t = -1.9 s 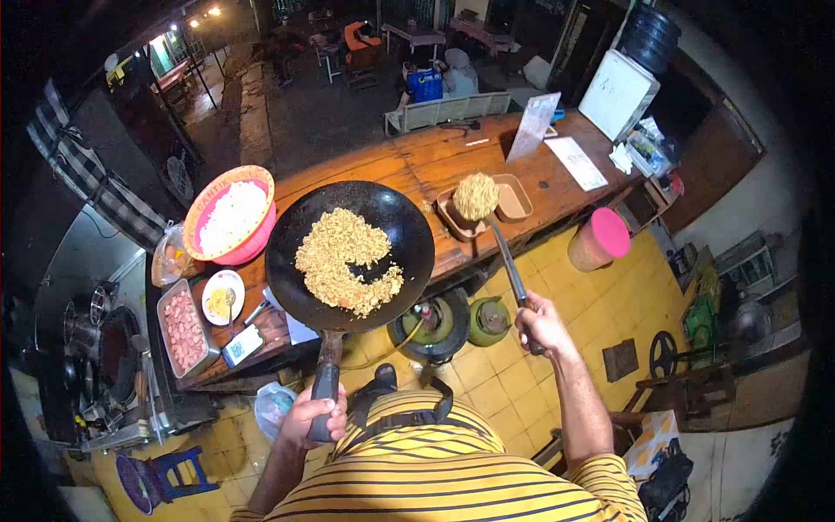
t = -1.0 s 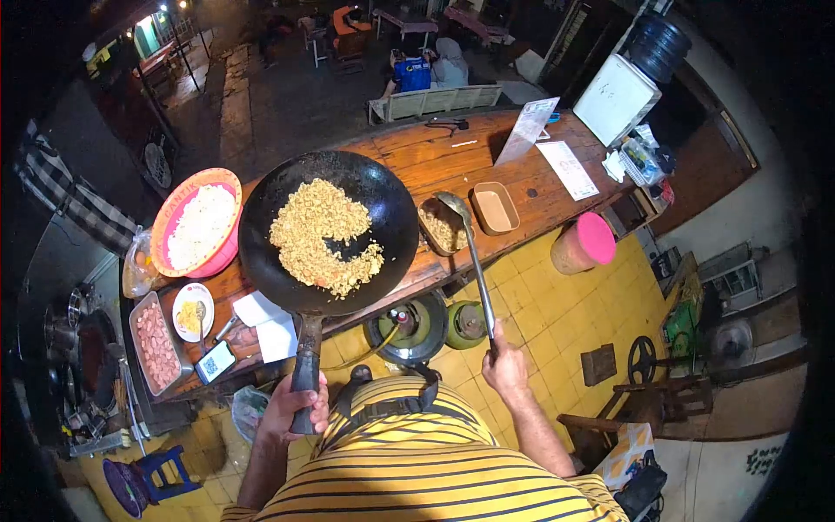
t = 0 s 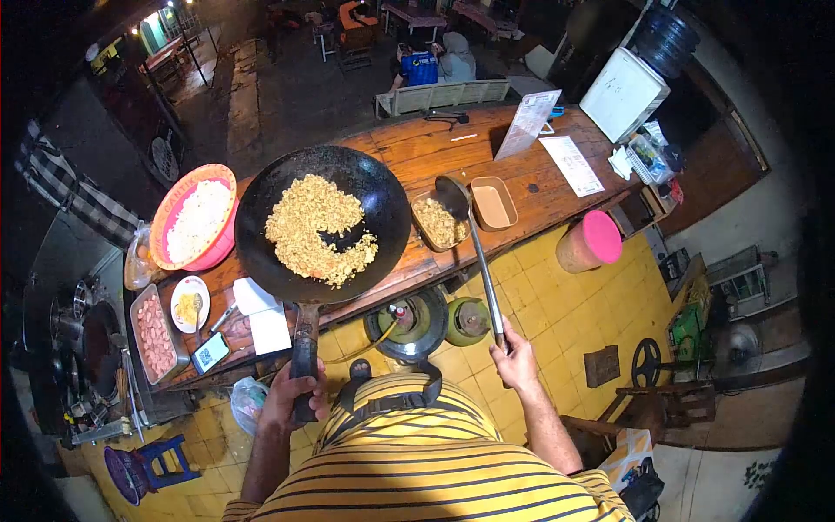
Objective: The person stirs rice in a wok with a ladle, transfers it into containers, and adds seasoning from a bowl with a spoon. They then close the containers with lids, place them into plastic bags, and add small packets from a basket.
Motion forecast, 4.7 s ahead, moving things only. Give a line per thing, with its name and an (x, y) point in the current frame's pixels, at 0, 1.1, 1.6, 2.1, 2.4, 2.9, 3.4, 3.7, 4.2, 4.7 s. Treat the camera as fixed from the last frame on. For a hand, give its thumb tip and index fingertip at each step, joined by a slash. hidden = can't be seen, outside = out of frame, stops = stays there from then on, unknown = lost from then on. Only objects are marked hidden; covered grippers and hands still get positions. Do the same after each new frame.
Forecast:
black wok: (322, 226) (324, 228) (327, 234) (328, 235) (325, 234) (338, 232) (371, 317) (310, 411) outside (122, 513)
long metal ladle: (479, 254) (414, 253) (392, 247) (427, 262) (450, 262) (481, 268) (492, 261) (492, 262) (413, 325) (134, 421)
left hand: (312, 380)/(319, 369) (333, 384)/(337, 371) (332, 387)/(337, 373) (329, 386)/(336, 372) (321, 382)/(330, 369) (321, 392)/(323, 378) (373, 469)/(375, 450) outside/(363, 501) outside outside
right hand: (493, 349)/(503, 320) (458, 364)/(459, 329) (446, 351)/(444, 316) (462, 368)/(462, 334) (488, 370)/(483, 337) (506, 357)/(513, 323) (522, 334)/(521, 304) (507, 330)/(510, 300) (424, 381)/(431, 355) (200, 457)/(179, 436)

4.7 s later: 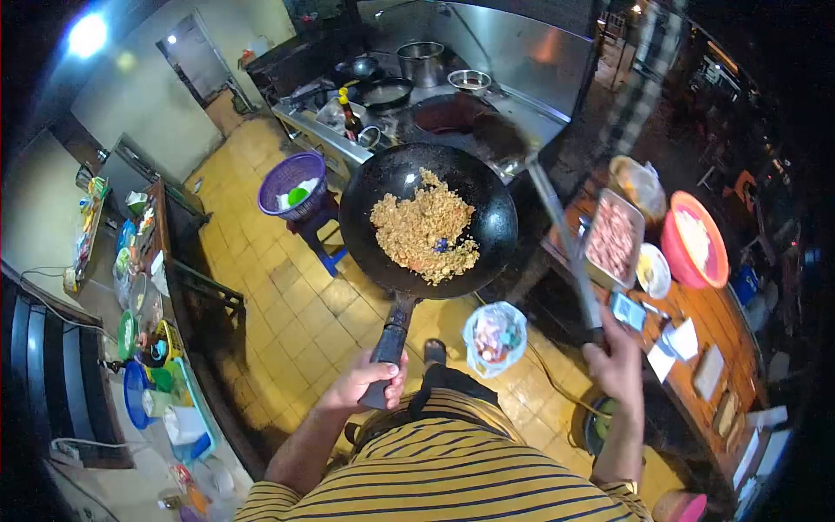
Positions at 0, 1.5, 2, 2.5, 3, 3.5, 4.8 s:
black wok: (427, 223) (447, 107) (431, 100) stops
long metal ladle: (555, 215) (435, 108) (308, 201) (246, 361) (196, 455) (196, 511) (196, 519)
left hand: (393, 370)/(405, 358) (391, 112)/(395, 114) (362, 170)/(364, 183) (239, 325)/(246, 332) (183, 404)/(197, 411) (191, 499)/(200, 500) (193, 516)/(203, 514)
right hand: (594, 342)/(603, 303) (369, 134)/(392, 143) (267, 183)/(287, 195) (204, 332)/(216, 340) (173, 460)/(175, 458) (181, 486)/(182, 485) (167, 484)/(170, 486)

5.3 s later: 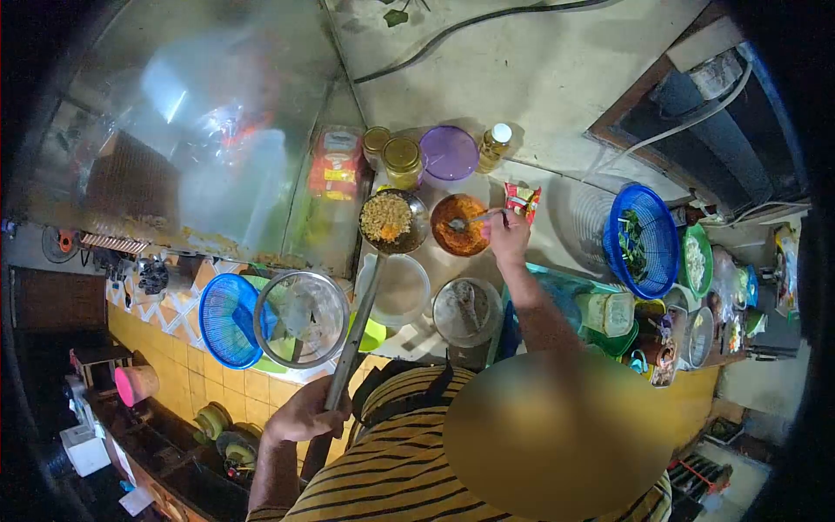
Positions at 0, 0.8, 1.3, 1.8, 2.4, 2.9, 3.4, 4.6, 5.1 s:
long metal ladle: (361, 313) (365, 318) (366, 320) (371, 319) (412, 373) outside outside outside outside
metal spoon: (474, 221) (474, 232) (470, 236) (464, 219) (502, 206) hidden hidden hidden hidden
left hand: (342, 419)/(349, 398) (344, 423)/(350, 404) (345, 427)/(350, 407) (356, 418)/(361, 395) (420, 475)/(420, 452) outside outside outside outside
right hand: (495, 212)/(489, 213) (500, 224)/(493, 227) (499, 229)/(494, 230) (497, 220)/(490, 215) (525, 209)/(515, 206) (419, 428)/(421, 425) outside outside outside

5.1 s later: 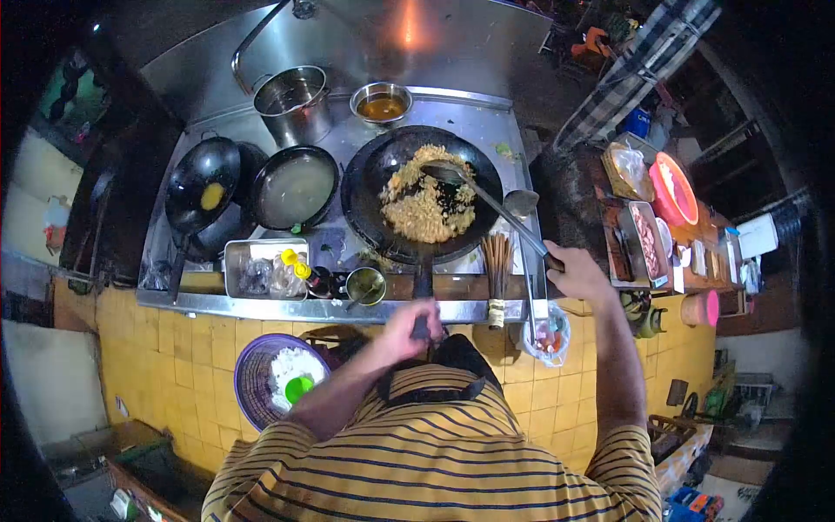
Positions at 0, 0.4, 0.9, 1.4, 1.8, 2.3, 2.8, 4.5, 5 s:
black wok: (429, 196) (425, 195) (419, 183) (422, 185) (420, 189) (426, 202) (429, 210) (425, 201) (426, 216)
long metal ladle: (493, 205) (481, 236) (470, 211) (490, 199) (485, 226) (481, 246) (483, 244) (483, 249) (488, 264)
left hand: (433, 311)/(435, 313) (441, 312)/(436, 318) (439, 265)/(441, 267) (437, 261)/(440, 264) (430, 268)/(433, 271) (436, 297)/(439, 297) (444, 336)/(439, 342) (447, 292)/(449, 295) (434, 345)/(432, 353)
right hand: (557, 274)/(551, 242) (554, 297)/(545, 272) (525, 252)/(523, 256) (542, 242)/(537, 240) (554, 282)/(542, 259) (558, 322)/(542, 280) (558, 313)/(544, 276) (550, 319)/(536, 282) (550, 342)/(540, 302)

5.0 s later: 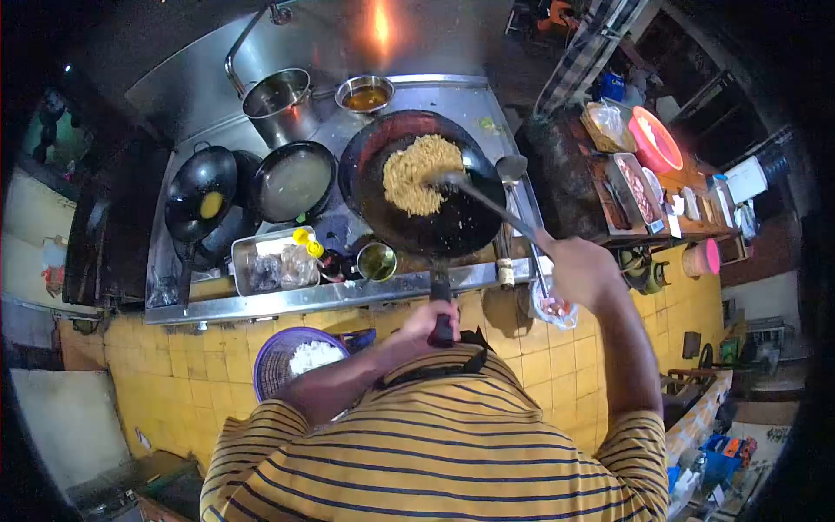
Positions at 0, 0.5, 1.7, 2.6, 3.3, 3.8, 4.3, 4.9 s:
black wok: (425, 187) (416, 180) (433, 160) (492, 185) (713, 322) (737, 288) (743, 252) (739, 215)
long metal ladle: (493, 207) (480, 227) (488, 196) (549, 246) (691, 354) (732, 318) (737, 266) (731, 232)
left hand: (453, 298)/(453, 307) (453, 265)/(449, 273) (453, 232)/(452, 235) (468, 328)/(464, 315) (679, 365)/(674, 362) (722, 312)/(718, 310) (737, 290)/(734, 286) (741, 263)/(738, 259)
right hand: (564, 271)/(547, 236) (567, 291)/(547, 252) (558, 257)/(542, 225) (563, 350)/(568, 337) (664, 415)/(665, 415) (721, 358)/(724, 353) (737, 307)/(741, 297) (740, 260)/(740, 250)

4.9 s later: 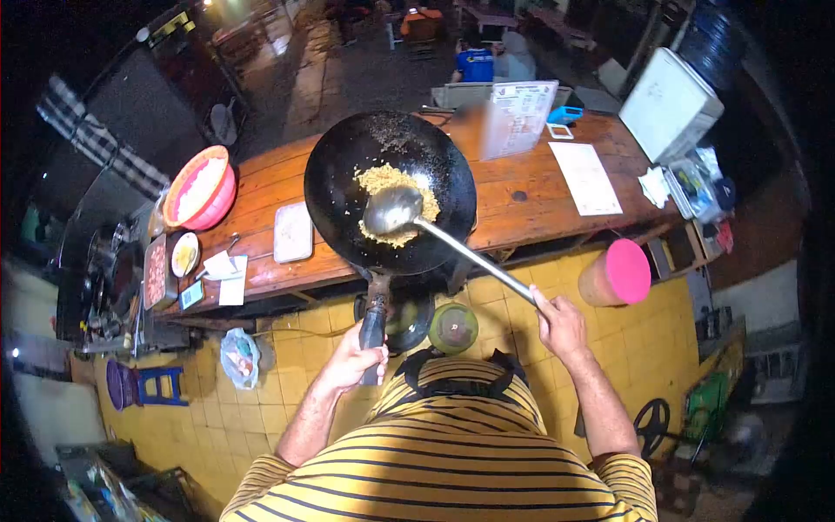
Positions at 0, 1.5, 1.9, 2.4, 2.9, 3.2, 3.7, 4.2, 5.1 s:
black wok: (390, 194) (431, 160) (433, 159) (436, 155) (435, 155) (430, 158) (423, 160) (429, 167) (420, 161)
long metal ladle: (455, 244) (520, 203) (506, 205) (516, 205) (508, 183) (519, 206) (492, 169) (471, 176) (519, 206)
left hand: (385, 353)/(384, 339) (486, 298)/(469, 296) (487, 300)/(470, 302) (493, 297)/(473, 292) (497, 299)/(477, 292) (494, 301)/(476, 296) (496, 308)/(475, 304) (502, 310)/(482, 306) (493, 303)/(471, 300)
right hand: (540, 313)/(529, 287) (592, 234)/(582, 219) (577, 242)/(568, 222) (587, 242)/(577, 225) (582, 234)/(574, 216) (591, 244)/(582, 226) (568, 233)/(562, 210) (544, 246)/(541, 219) (592, 236)/(581, 222)

